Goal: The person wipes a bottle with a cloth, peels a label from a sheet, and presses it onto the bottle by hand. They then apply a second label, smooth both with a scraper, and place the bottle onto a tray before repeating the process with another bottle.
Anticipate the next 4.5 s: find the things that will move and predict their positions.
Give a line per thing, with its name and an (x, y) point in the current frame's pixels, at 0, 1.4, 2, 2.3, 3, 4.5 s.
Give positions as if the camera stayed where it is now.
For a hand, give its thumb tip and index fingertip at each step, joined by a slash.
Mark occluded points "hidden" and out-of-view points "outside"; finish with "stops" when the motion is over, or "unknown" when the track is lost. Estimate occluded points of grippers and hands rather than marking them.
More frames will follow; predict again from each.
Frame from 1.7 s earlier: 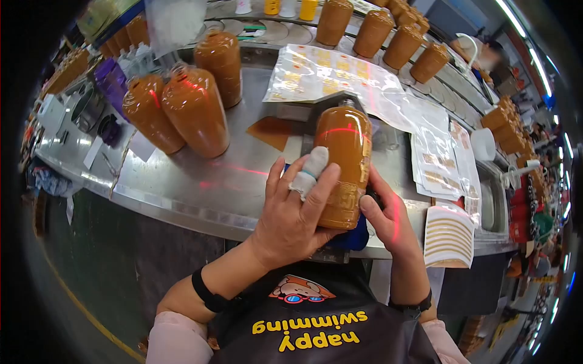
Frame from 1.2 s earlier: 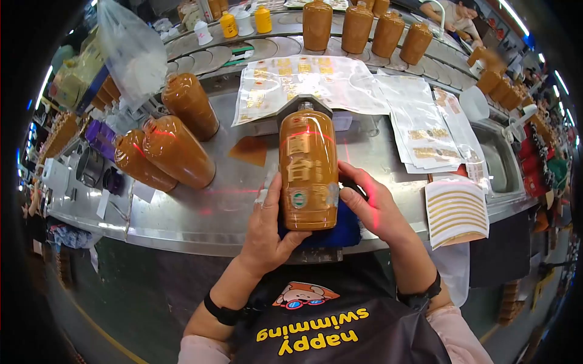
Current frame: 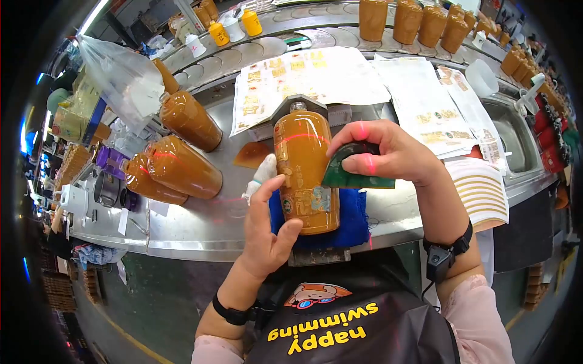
green plastic scraper: (353, 170) (353, 201) (353, 189) (346, 156) (354, 158) (342, 200)
left hand: (307, 224)/(280, 177) (324, 234)/(283, 182) (328, 230)/(290, 174) (327, 231)/(274, 172) (320, 232)/(272, 171) (294, 197)/(270, 163)
right hand: (347, 166)/(331, 153) (355, 191)/(358, 173) (352, 187)/(355, 172) (348, 169)/(349, 154) (349, 155)/(353, 141) (337, 207)/(335, 193)

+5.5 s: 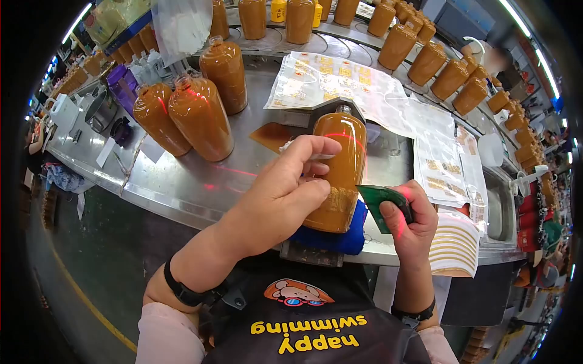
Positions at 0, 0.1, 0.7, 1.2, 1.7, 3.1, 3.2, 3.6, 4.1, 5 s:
brown ceramic bottle with gold lettering: (337, 168) (340, 169) (343, 172) (348, 171) (351, 172) (336, 166) (334, 168) (337, 171) (337, 171) (363, 180)
green plastic scraper: (383, 204) (384, 205) (389, 209) (391, 214) (381, 217) (318, 253) (354, 215) (373, 215) (360, 214) (426, 221)
left hand: (323, 187)/(337, 150) (328, 186)/(342, 149) (317, 204)/(322, 175) (326, 197)/(320, 189) (330, 195)/(325, 169) (322, 229)/(306, 169) (321, 230)/(302, 171) (324, 231)/(304, 172) (316, 228)/(303, 180) (344, 235)/(342, 181)
right hand: (377, 205)/(385, 194) (379, 206)/(386, 194) (387, 209)/(393, 200) (391, 214)/(395, 205) (383, 215)/(384, 206) (323, 259)/(327, 249) (346, 229)/(354, 212) (376, 202)/(375, 203) (365, 203)/(360, 205) (426, 219)/(434, 200)

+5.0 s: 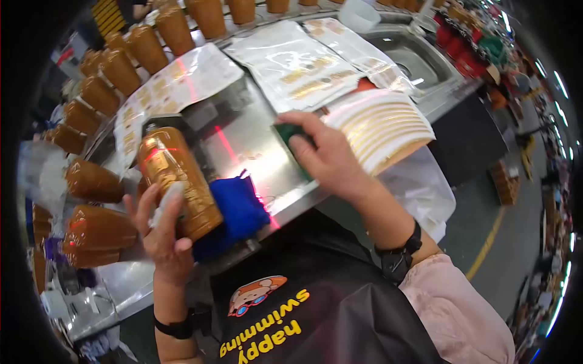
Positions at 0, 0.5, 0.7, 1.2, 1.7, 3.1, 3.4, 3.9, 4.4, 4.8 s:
brown ceramic bottle with gold lettering: (179, 180) (182, 187) (182, 187) (178, 186) (157, 199) (160, 195) (161, 194) stops
green plastic scraper: (293, 144) hidden hidden hidden hidden (219, 211) (224, 204) (224, 207) stops
thin gold strip label: hidden (389, 164) (389, 165) (364, 173) (200, 243) (202, 231) (205, 228) (208, 225) (210, 225) (203, 231)
left hand: (191, 242)/(176, 192) (194, 242)/(155, 215) (195, 236)/(152, 214) (197, 237)/(158, 214) (194, 257)/(187, 251) (175, 242)/(160, 219) (179, 239)/(157, 216) stops
right hand: (294, 142)/(282, 118) (405, 163)/(399, 152) (393, 169)/(393, 154) (368, 175)/(372, 169) (206, 249)/(204, 240) (206, 230)/(223, 222) (213, 221)/(223, 217) (217, 219)/(227, 213) (220, 216)/(230, 214) (206, 232)/(224, 217)

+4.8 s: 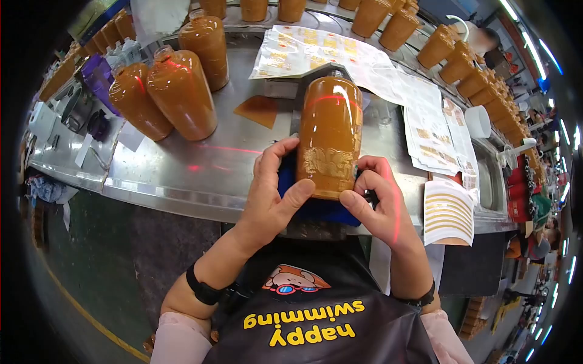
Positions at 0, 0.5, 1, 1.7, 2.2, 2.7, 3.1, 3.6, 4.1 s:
brown ceramic bottle with gold lettering: (330, 136) (327, 136) (330, 136) (339, 134) (336, 135) (338, 137) (336, 136) (339, 136) (346, 138)
green plastic scraper: (372, 197) (368, 196) (375, 197) (393, 201) (402, 203) (401, 202) (413, 205) (401, 200) (394, 198)
thin gold strip label: (328, 195) (322, 193) (339, 196) (360, 200) (361, 200) (366, 200) (361, 202) (367, 200) (361, 199)
left hand: (311, 183)/(294, 144) (289, 199)/(289, 174) (306, 217)/(318, 216) (323, 215)/(338, 219) (316, 216)/(328, 216) (323, 215)/(340, 221) (306, 213)/(319, 217) (324, 217)/(344, 218) (328, 218)/(346, 217)
right hand: (341, 200)/(359, 199) (337, 198)/(359, 198) (350, 211)/(362, 205) (374, 211)/(380, 209) (386, 210)/(386, 211) (384, 207)/(383, 210) (396, 212)/(397, 214) (385, 205)/(387, 210) (378, 203)/(374, 201)

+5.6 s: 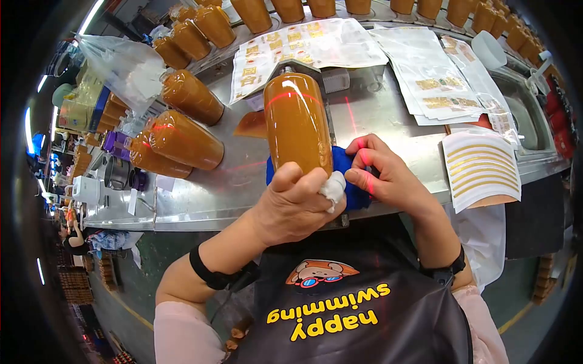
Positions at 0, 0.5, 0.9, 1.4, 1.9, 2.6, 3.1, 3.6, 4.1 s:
green plastic scraper: (373, 171) (354, 183) (354, 184) (352, 184) (352, 184) (370, 157) (321, 189) (327, 188) (333, 189)
thin gold strip label: hidden (317, 187) (319, 186) (319, 186) (315, 187) (312, 188) (295, 189) (296, 188) (302, 187)
left hand: (323, 202)/(339, 191) (306, 184)/(289, 156) (306, 180)/(289, 153) (309, 181)/(288, 154) (300, 187)/(282, 162) (288, 211)/(297, 206) (277, 212)/(272, 196) (302, 192)/(268, 152) (307, 187)/(272, 142)
right hand: (347, 180)/(357, 175) (329, 196)/(342, 183) (328, 195)/(341, 184) (328, 195)/(341, 183) (328, 194)/(341, 185) (354, 168)/(355, 140) (323, 171)/(324, 155) (325, 171)/(328, 157) (330, 173)/(331, 160)

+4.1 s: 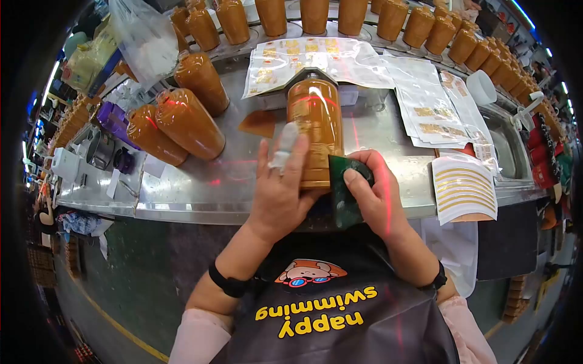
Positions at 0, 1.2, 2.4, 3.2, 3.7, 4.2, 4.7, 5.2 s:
brown ceramic bottle with gold lettering: (315, 133) (320, 134) (312, 135) (324, 122) stops
green plastic scraper: (347, 188) hidden hidden (470, 86) (455, 110) (455, 115) (453, 116) hidden
square gold character label: hidden hidden hidden (449, 85) (422, 103) (414, 87) (408, 86) (375, 82)
label piece with gold and red characters: hidden hidden hidden (454, 91) (423, 120) (426, 107) (419, 110) (461, 114)
left hand: (318, 186)/(299, 137) (319, 189)/(309, 141) (310, 184)/(273, 139) (309, 154)/(292, 118) (418, 102)/(411, 98) (410, 84)/(402, 90) (402, 80)/(396, 87) (368, 73)/(368, 79)
right hand: (347, 173)/(347, 163) (469, 146)/(460, 133) (489, 128)/(493, 129) (457, 85)/(461, 85) (437, 114)/(430, 100) (435, 112)/(439, 115) (434, 110)/(437, 112) (467, 114)/(469, 115)

